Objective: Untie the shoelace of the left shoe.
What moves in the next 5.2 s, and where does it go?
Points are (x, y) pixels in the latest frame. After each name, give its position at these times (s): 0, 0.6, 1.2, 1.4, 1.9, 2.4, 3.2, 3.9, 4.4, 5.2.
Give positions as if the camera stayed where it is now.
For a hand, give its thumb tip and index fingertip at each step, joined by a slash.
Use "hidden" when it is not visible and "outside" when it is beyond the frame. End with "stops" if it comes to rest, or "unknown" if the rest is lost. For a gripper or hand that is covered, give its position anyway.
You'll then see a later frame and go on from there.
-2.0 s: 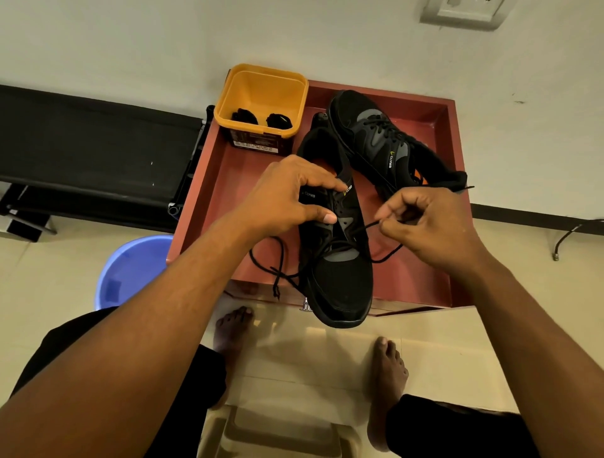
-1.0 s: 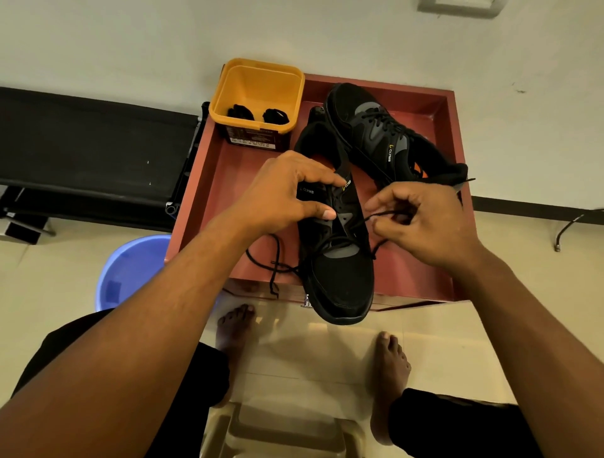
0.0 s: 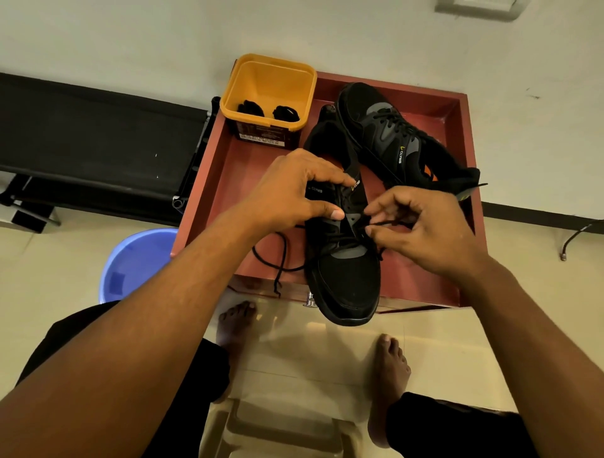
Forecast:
black shoelace: (344, 241) (346, 241) (351, 240) (351, 240) (348, 239) (318, 255) (303, 243) (303, 259) (305, 259) (314, 253)
left hand: (340, 213)/(351, 176) (341, 213)/(351, 175) (340, 213)/(353, 174) (337, 213)/(353, 169) (325, 224)/(317, 227) (346, 220)/(321, 229) (251, 221)/(262, 213) (331, 220)/(348, 212) (336, 222)/(349, 211) (335, 224)/(349, 213)
right hand: (372, 232)/(368, 222) (379, 224)/(376, 213) (401, 209)/(397, 204) (409, 215)/(407, 212) (370, 252)/(376, 242) (342, 262)/(340, 249) (347, 241)/(345, 241) (361, 228)/(360, 230) (356, 234)/(361, 224) (374, 220)/(371, 213)

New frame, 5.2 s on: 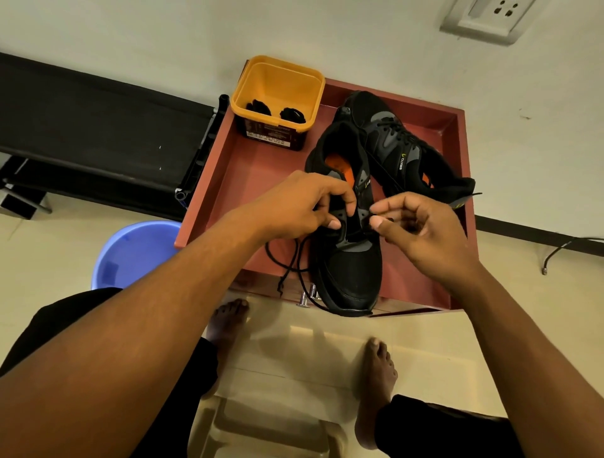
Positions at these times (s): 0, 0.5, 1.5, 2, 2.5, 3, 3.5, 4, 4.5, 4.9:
black shoelace: (316, 250) (319, 250) (346, 239) (354, 233) (360, 229) (355, 233) (361, 229) (358, 233) (368, 227) (375, 238)
right hand: (375, 221)/(373, 215) (374, 226)/(373, 223) (379, 224)/(379, 222) (383, 221)/(380, 210) (392, 219)/(389, 217) (375, 225)/(373, 216) (386, 217)/(386, 215) (368, 226)/(369, 217) (393, 214)/(393, 210) (373, 221)/(378, 210)

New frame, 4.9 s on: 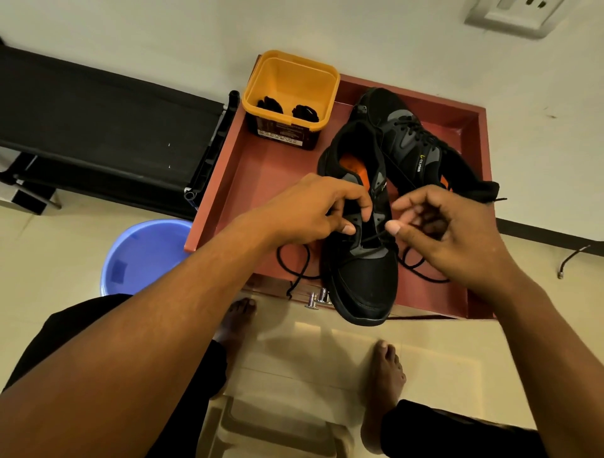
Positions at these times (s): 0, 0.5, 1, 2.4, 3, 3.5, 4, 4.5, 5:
black sneaker with orange insole: (360, 226) (363, 223) (368, 224) (374, 226) (368, 224) (372, 218) stops
black shoelace: (393, 246) (406, 253) (401, 257) (381, 245) (371, 256) (404, 251) (402, 251) (411, 253) (410, 255)
left hand: (353, 229)/(367, 218) (356, 226)/(368, 216) (359, 228)/(372, 217) (378, 230)/(394, 224) (381, 227)/(391, 218) (381, 224)/(388, 203) (375, 214)/(390, 203) stops
right hand: (391, 227)/(396, 216) (418, 204)/(418, 212) (403, 255)/(402, 240) (401, 232)/(408, 243) (402, 241)/(400, 240) (434, 227)/(428, 225) (407, 231)/(401, 227) (438, 219)/(431, 214) (408, 233)/(403, 223)

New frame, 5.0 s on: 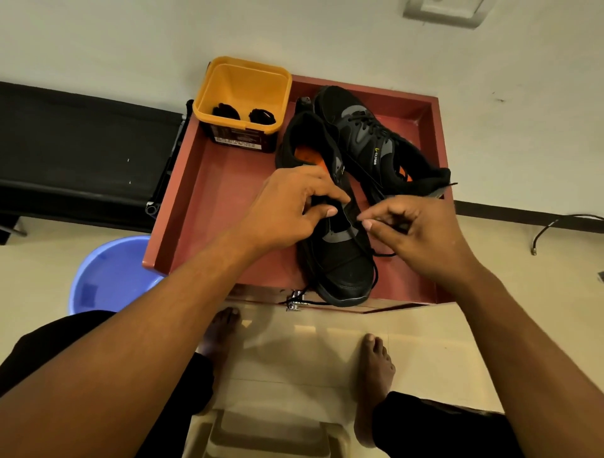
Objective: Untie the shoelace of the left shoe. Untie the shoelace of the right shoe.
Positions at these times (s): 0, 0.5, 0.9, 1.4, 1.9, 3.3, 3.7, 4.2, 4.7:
black shoelace: (370, 247) (378, 252) (379, 251) (386, 255) (392, 257) (396, 262) (380, 264) (388, 277) (331, 200)
left hand: (334, 210)/(347, 198) (332, 210)/(347, 197) (332, 211)/(346, 197) (333, 210)/(347, 197) (333, 208)/(346, 195) (332, 210)/(346, 196) (336, 220)/(349, 193) (343, 206)/(353, 185) (265, 272)/(246, 290)
right hand: (366, 225)/(361, 216) (398, 207)/(393, 201) (387, 214)/(382, 200) (373, 216)/(367, 211) (384, 209)/(380, 199) (398, 217)/(389, 211) (382, 260)/(389, 252) (374, 263)/(380, 264) (353, 142)/(356, 150)

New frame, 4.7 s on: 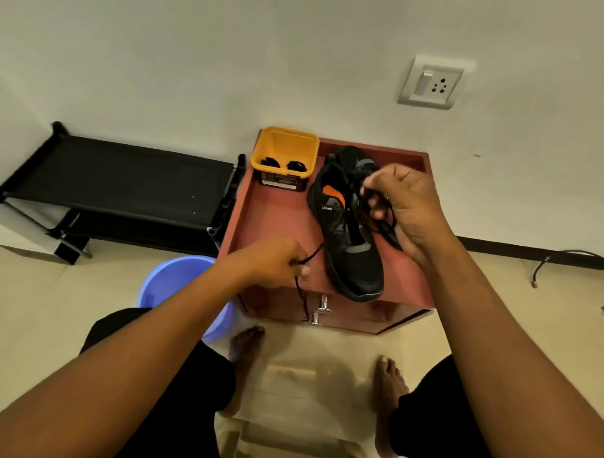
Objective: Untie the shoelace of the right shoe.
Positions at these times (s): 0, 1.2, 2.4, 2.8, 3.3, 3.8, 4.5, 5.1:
black sneaker with orange insole: (345, 231) (345, 231) (345, 231) (343, 225) (327, 230) (281, 236) (269, 228) (264, 228)
black sneaker with orange insole: (359, 167) (359, 167) (359, 167) (380, 189) (389, 204) (380, 245) (383, 199) (360, 240)
black shoelace: (349, 225) (173, 276) hidden (200, 310) stops
left hand: (306, 270)/(295, 277) (138, 274)/(142, 273) (278, 225)/(278, 221) (388, 265)/(378, 241) (355, 290)/(355, 257) (286, 293)/(296, 261) (309, 246)/(294, 229) (346, 249)/(345, 237)
right hand: (366, 183)/(368, 187) (165, 259)/(164, 264) (328, 194)/(323, 195) (387, 219)/(395, 208) (401, 233)/(408, 219) (409, 269)/(425, 259) (449, 182)/(447, 173) (404, 206)/(387, 210)

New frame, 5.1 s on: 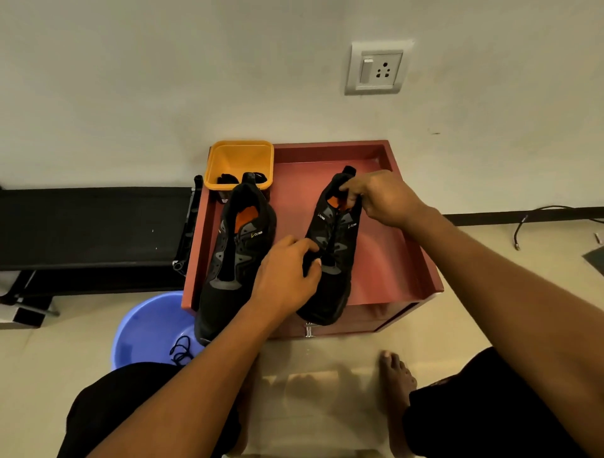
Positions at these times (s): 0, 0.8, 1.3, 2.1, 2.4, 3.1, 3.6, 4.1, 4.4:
left hand: (319, 259)/(316, 246) (333, 217)/(326, 223) (333, 214)/(323, 222) (325, 228)/(318, 228) (323, 227)/(317, 227) (318, 228)/(315, 225) (324, 229)/(316, 226) (311, 233)/(307, 234) (315, 226)/(312, 227)
right hand: (371, 200)/(355, 208) (349, 216)/(345, 211) (347, 218)/(343, 210) (344, 216)/(343, 213) (343, 215)/(342, 213) (343, 215)/(342, 213) (359, 213)/(343, 204) (362, 208)/(348, 199) (357, 209)/(347, 203)

